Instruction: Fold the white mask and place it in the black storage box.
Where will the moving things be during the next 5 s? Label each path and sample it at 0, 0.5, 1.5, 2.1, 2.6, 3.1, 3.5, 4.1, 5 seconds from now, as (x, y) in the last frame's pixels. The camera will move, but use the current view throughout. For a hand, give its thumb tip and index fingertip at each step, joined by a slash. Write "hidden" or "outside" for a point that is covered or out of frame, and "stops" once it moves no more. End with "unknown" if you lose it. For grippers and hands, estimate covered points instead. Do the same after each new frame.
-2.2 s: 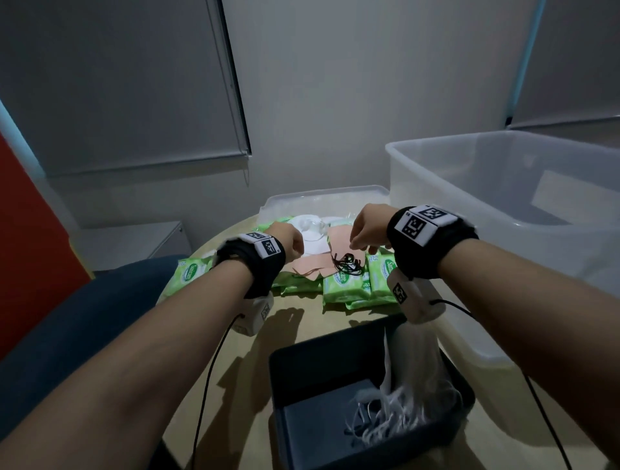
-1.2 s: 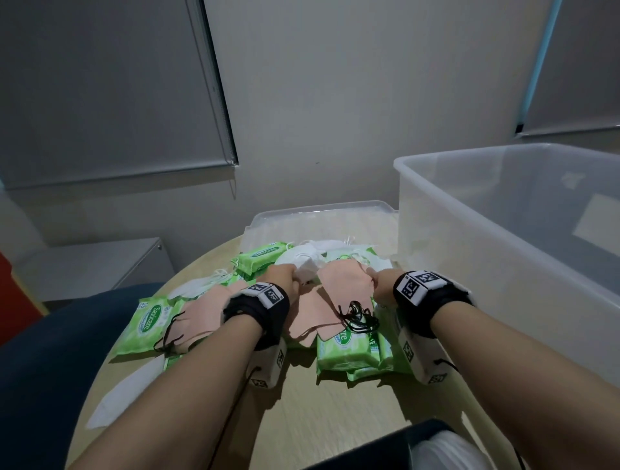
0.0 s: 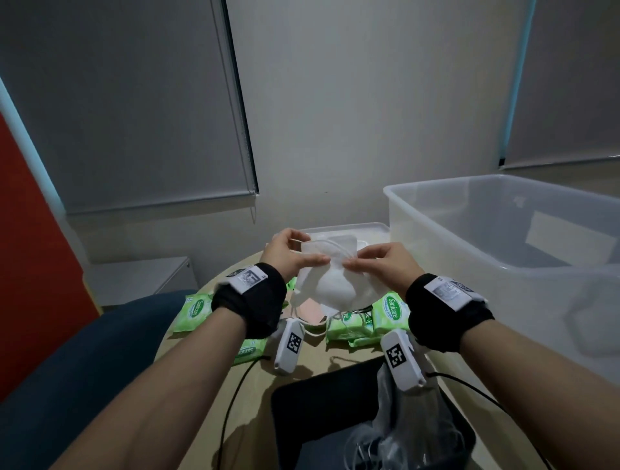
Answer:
white folded face mask: (322, 276) (333, 273) (298, 269) (331, 288) (326, 292) (299, 277) (291, 265) (295, 280) (313, 266)
white folded face mask: (356, 279) (370, 275) (350, 286) (359, 292) (368, 292) (358, 268) (363, 260) (354, 235) (320, 266)
left hand: (330, 258)/(312, 240) (344, 262)/(336, 250) (307, 251)/(307, 244) (326, 261)/(336, 248) (348, 247)/(339, 249) (322, 232)/(321, 237) (303, 222)/(295, 236) (310, 239)/(308, 242) (294, 231)/(313, 229)
right hand: (342, 265)/(346, 264) (354, 261)/(369, 258) (359, 269)/(356, 269) (345, 267)/(352, 267) (352, 264)/(353, 262) (374, 254)/(357, 237) (386, 262)/(367, 234) (377, 239)/(372, 225) (351, 258)/(374, 232)

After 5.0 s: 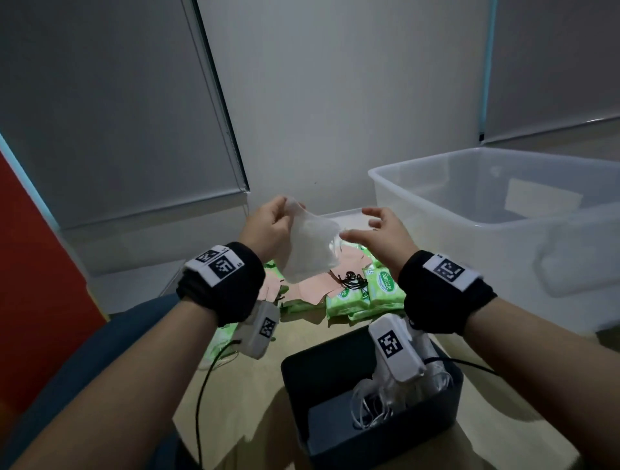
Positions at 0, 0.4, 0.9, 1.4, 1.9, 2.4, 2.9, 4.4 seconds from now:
white folded face mask: (307, 244) (310, 255) (302, 248) (280, 285) (319, 329) (375, 380) (358, 358) (398, 366)
white folded face mask: (314, 244) (316, 257) (311, 253) (286, 289) (324, 330) (381, 380) (365, 358) (404, 366)
left hand: (287, 214)/(304, 210) (308, 219)/(317, 184) (293, 224)/(296, 223) (275, 264)/(283, 255) (330, 311)/(333, 311) (379, 336)/(379, 332) (363, 317)/(363, 320) (395, 345)/(385, 313)
right hand: (341, 233)/(360, 209) (307, 235)/(314, 241) (326, 282)/(318, 270) (345, 323)/(337, 325) (408, 364)/(397, 375) (406, 374)/(394, 369) (414, 352)/(400, 366) (404, 347)/(396, 318)

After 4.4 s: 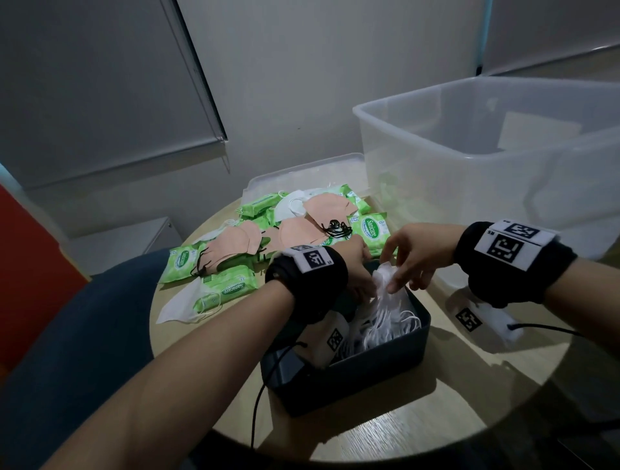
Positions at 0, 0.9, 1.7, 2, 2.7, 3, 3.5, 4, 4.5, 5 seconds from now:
white folded face mask: (380, 310) (368, 322) hidden hidden hidden hidden hidden hidden hidden hidden
white folded face mask: (386, 310) (374, 320) hidden hidden hidden hidden hidden hidden hidden hidden
white folded face mask: (290, 206) (290, 206) (290, 206) (297, 197) (289, 187) (283, 178) (261, 187) (258, 216) (264, 211) (280, 220)
white folded face mask: hidden hidden (306, 189) (304, 192) (305, 187) (298, 162) (302, 178) (320, 187) (351, 200) (354, 208)
white folded face mask: hidden hidden hidden hidden hidden hidden (311, 206) (336, 235) (354, 245) (360, 249)
left hand: (378, 291)/(368, 260) (340, 221)/(331, 215) (302, 210)/(289, 195) (315, 210)/(297, 202) (292, 191)/(283, 183) (296, 169)/(274, 170) (264, 170)/(262, 165) (252, 196)/(245, 163) (256, 183)/(262, 164) (251, 219)/(268, 193)
right hand: (386, 292)/(379, 264) (343, 217)/(347, 214) (319, 186)/(319, 188) (312, 198)/(311, 192) (315, 189)/(318, 194) (307, 165)/(317, 167) (301, 177)/(307, 166) (344, 197)/(339, 166) (372, 216)/(354, 195) (374, 216)/(357, 201)

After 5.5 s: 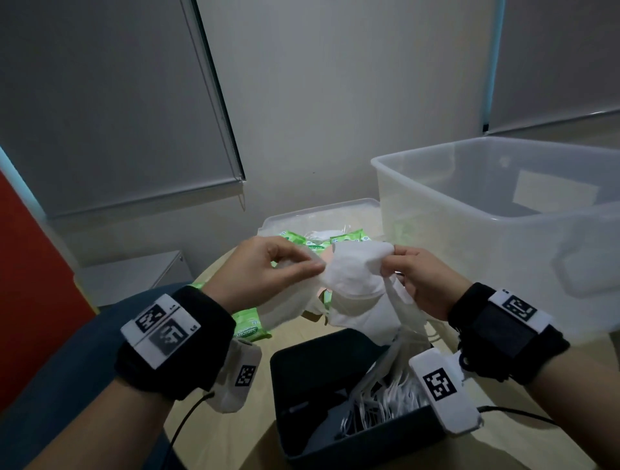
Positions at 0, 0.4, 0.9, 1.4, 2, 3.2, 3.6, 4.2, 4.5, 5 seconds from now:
white folded face mask: (289, 298) (272, 300) (314, 307) (289, 263) (341, 244) (331, 248) (337, 292) (359, 284) (355, 275) (317, 276)
white folded face mask: (356, 270) (327, 268) (340, 307) (362, 262) (369, 241) (341, 249) (343, 292) (366, 284) (360, 275) (323, 278)
white folded face mask: (370, 315) (361, 329) (395, 343) (423, 323) (426, 314) (413, 328) (444, 280) (381, 288) (365, 278) (328, 281)
left hand: (321, 262)/(319, 267) (304, 255)/(292, 267) (320, 277)/(318, 280) (276, 241)/(303, 234) (329, 237)/(318, 234) (327, 244)/(335, 235) (341, 257)/(351, 259) (349, 257)/(356, 243) (338, 265)/(351, 249) (314, 252)/(328, 247)
right hand: (382, 274)/(373, 268) (378, 301)/(365, 278) (330, 286)/(333, 273) (378, 262)/(378, 263) (389, 250)/(377, 240) (354, 252)/(347, 260) (393, 215)/(349, 260) (386, 218)/(334, 261) (342, 295)/(331, 288) (358, 307)/(345, 310)

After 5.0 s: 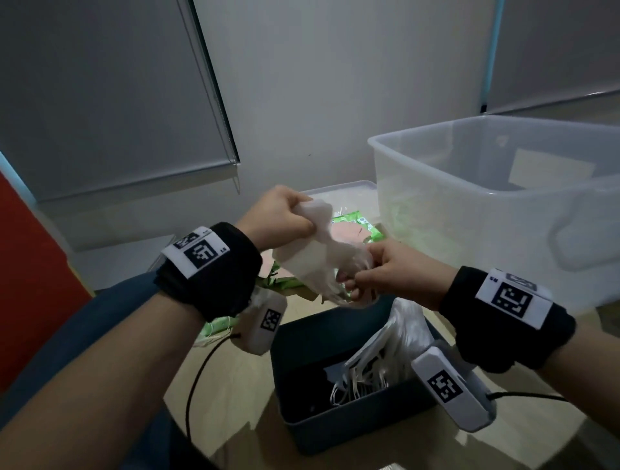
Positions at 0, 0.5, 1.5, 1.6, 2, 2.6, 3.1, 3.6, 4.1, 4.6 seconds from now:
white folded face mask: (315, 252) (292, 300) (362, 337) (366, 340) (356, 339) (349, 359) (383, 345) (397, 333) (392, 347) (387, 341)
white folded face mask: (321, 254) (295, 300) (367, 337) (371, 340) (361, 339) (354, 359) (388, 345) (401, 333) (397, 347) (392, 341)
white folded face mask: (325, 257) (298, 300) (371, 337) (375, 340) (365, 339) (359, 359) (393, 344) (405, 333) (400, 347) (396, 341)
left hand: (311, 228)/(326, 224) (303, 251)/(314, 265) (368, 304)/(368, 306) (370, 306)/(371, 311) (358, 299)/(374, 310) (368, 314)/(378, 314) (377, 318)/(369, 314) (412, 366)/(397, 312) (402, 319)/(387, 299) (399, 312)/(388, 298)
right hand: (355, 282)/(342, 285) (398, 332)/(359, 325) (397, 331)/(387, 327) (403, 329)/(387, 331) (404, 335)/(392, 317) (398, 325)/(380, 334) (415, 327)/(380, 294) (409, 330)/(379, 275) (411, 336)/(380, 292) (396, 325)/(380, 292)

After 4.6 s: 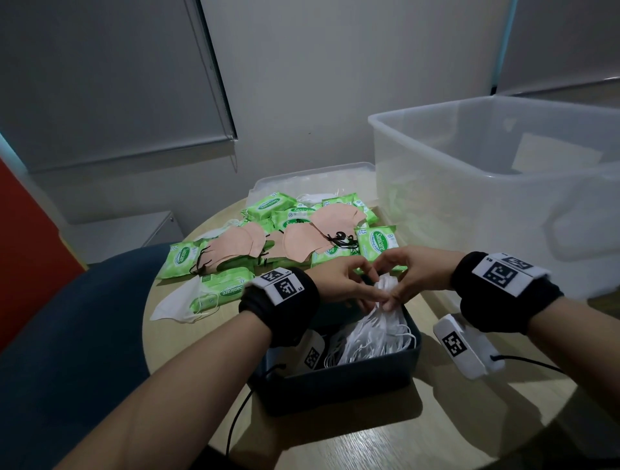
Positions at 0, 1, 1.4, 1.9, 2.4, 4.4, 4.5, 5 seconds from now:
bunch of white masks with ear loops: (216, 233) (216, 233) (216, 233) (226, 230) (234, 228) (272, 201) (276, 203) (227, 192)
left hand: (386, 297)/(377, 282) (260, 215)/(258, 216) (223, 208)/(222, 213) unknown
right hand: (383, 309)/(369, 276) (333, 205)/(334, 205) (321, 193)/(322, 195) unknown

